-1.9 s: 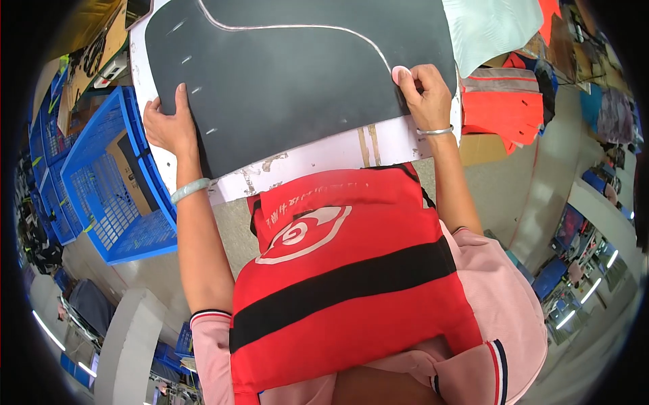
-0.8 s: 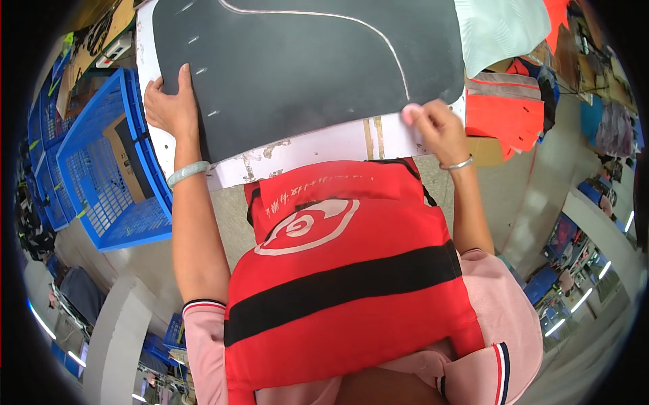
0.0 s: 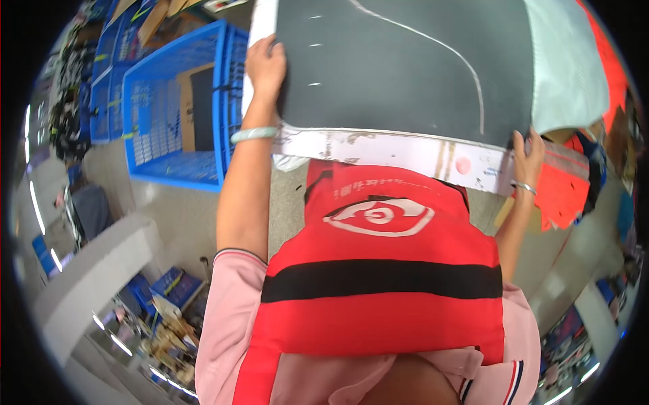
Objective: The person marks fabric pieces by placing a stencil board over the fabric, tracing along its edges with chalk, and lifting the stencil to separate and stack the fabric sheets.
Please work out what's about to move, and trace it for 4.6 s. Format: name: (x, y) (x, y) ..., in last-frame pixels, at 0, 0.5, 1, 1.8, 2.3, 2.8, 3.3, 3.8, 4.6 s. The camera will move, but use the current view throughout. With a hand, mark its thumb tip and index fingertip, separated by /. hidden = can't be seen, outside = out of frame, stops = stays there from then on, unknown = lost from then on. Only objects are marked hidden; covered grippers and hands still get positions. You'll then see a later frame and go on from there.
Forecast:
dark gray stencil board with curved slot: (406, 56) (396, 55) (395, 52) (435, 30) (459, 22) outside (398, 48) stops
pale patterned fabric sheet: hidden hidden hidden (365, 79) (378, 65) (499, 47) (555, 51) (546, 58) (544, 60)
left hand: (278, 45)/(273, 36) (274, 20)/(279, 13) (282, 36)/(289, 40) outside outside unknown
right hand: (517, 133)/(531, 128) (449, 149)/(446, 140) (374, 152)/(366, 142) (334, 102)/(337, 69) (336, 76)/(342, 74) (457, 21)/(457, 15) (609, 74)/(607, 75) (611, 93)/(605, 95) (607, 91)/(606, 98)

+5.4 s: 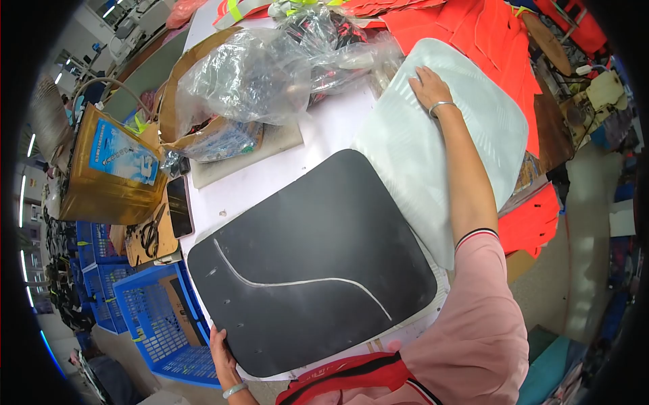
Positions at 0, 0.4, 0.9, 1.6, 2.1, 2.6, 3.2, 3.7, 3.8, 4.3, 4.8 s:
dark gray stencil board with curved slot: (312, 270) (312, 271) (310, 272) (310, 273) (311, 273) (311, 270) (302, 277) (317, 285) (318, 284) (312, 272) (309, 271)
pale patterned fabric sheet: (438, 152) (438, 151) (441, 150) (443, 151) (443, 153) (437, 159) (463, 108) stops
left hand: (224, 332)/(221, 316) (223, 330)/(221, 315) (223, 330)/(222, 316) (222, 329)/(222, 317) (223, 330)/(221, 316) (223, 331)/(221, 316) (224, 329)/(214, 316) (233, 330)/(219, 322) (231, 329)/(217, 321) (229, 319)/(216, 312) (229, 319)/(217, 312)
right hand: (412, 80)/(419, 68) (412, 68)/(404, 59) (418, 77)/(418, 74) (424, 79)/(420, 70) (441, 70)/(440, 53) (417, 84)/(427, 71) (422, 264)/(428, 257) (438, 248)/(440, 248) stops

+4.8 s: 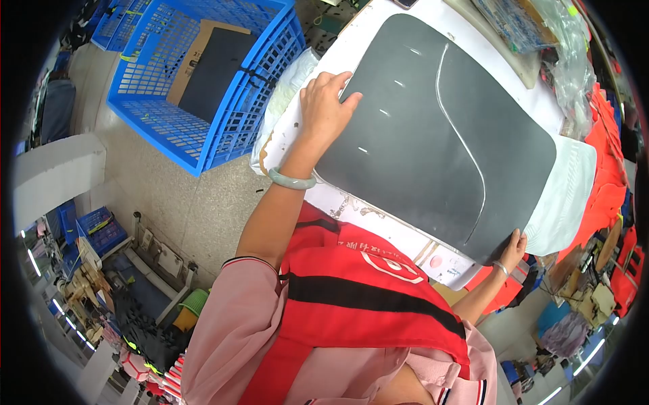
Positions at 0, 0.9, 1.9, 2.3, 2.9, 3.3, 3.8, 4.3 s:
dark gray stencil board with curved slot: (446, 145) (442, 153) (432, 156) (425, 157) (427, 156) (438, 147) stops
round pink tailor's chalk: (436, 261) (436, 261) (436, 261) (436, 261) (436, 261) (436, 261) (437, 261) (461, 252)
left hand: (357, 98)/(350, 78) (358, 94)/(349, 77) (358, 90)/(344, 71) (372, 93)/(348, 72) (373, 92)/(345, 73) (371, 91)/(347, 72) (380, 100)/(347, 73) (381, 102)/(349, 74)
right hand: (518, 230)/(515, 230) (515, 226)/(510, 229) (511, 225)/(512, 225) (508, 228)/(511, 230) (511, 234)/(511, 236) (487, 260)/(487, 258) (439, 265)/(450, 264) (468, 257)/(466, 250)

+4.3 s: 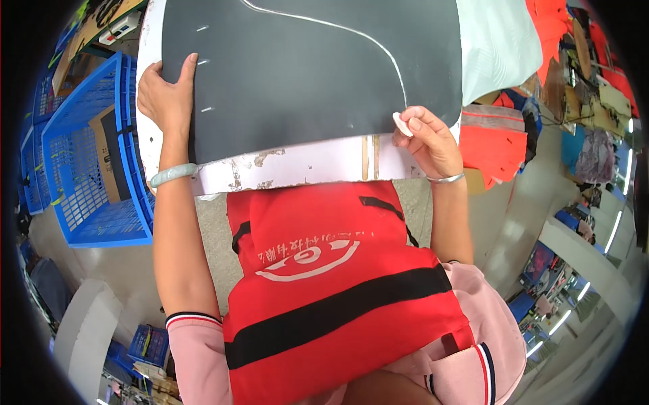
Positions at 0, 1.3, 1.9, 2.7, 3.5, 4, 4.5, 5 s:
round pink tailor's chalk: (403, 125) outside outside outside (322, 18) (387, 48) (409, 110) (396, 49)
left hand: (196, 57)/(159, 64) (190, 60)/(163, 53) (190, 60)/(168, 50) (190, 60)/(168, 48) (193, 58)/(172, 48) stops
right hand: (412, 123)/(403, 116) outside outside outside (320, 13)/(329, 10) (389, 42)/(399, 43) (412, 104)/(424, 107) (401, 43)/(406, 53)

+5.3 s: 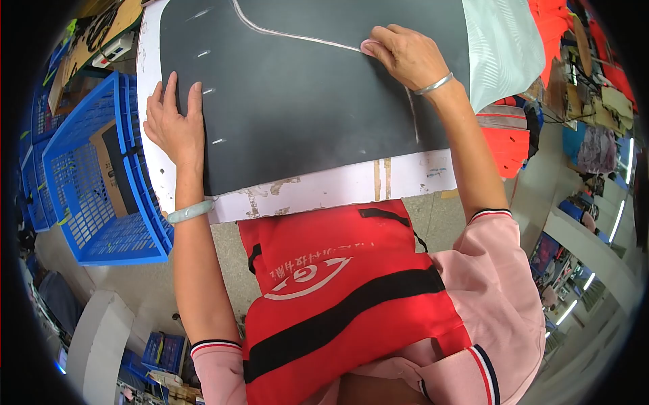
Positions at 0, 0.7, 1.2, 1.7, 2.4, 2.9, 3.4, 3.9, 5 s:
round pink tailor's chalk: (369, 48) (405, 78) (421, 136) (423, 136) (431, 115) outside outside (282, 44) (429, 171)
right hand: (369, 43)/(381, 43) (409, 73)/(417, 77) (427, 131)/(434, 138) (425, 131)/(435, 140) (431, 109)/(442, 121) outside outside (282, 32)/(298, 44) (456, 120)/(472, 111)

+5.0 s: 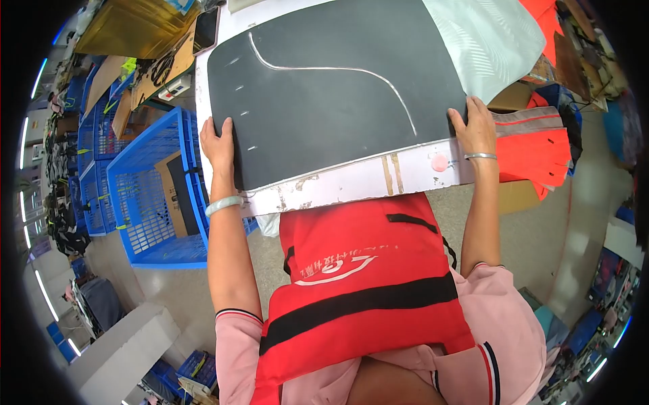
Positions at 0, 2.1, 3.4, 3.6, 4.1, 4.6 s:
dark gray stencil board with curved slot: (330, 93) (264, 36) (332, 92) (332, 93) (350, 78) (344, 81)
pale patterned fabric sheet: hidden (442, 101) (472, 35) stops
left hand: (228, 120)/(211, 116) (115, 31)/(142, 7) (221, 134)/(209, 120) (221, 135)/(207, 124) (227, 130)/(213, 121) (228, 129)/(214, 121)
right hand: (453, 110)/(469, 98) (465, 36)/(467, 37) (525, 52)/(520, 51) (488, 104)/(484, 110) (472, 126)/(475, 126) (467, 126)/(475, 116)

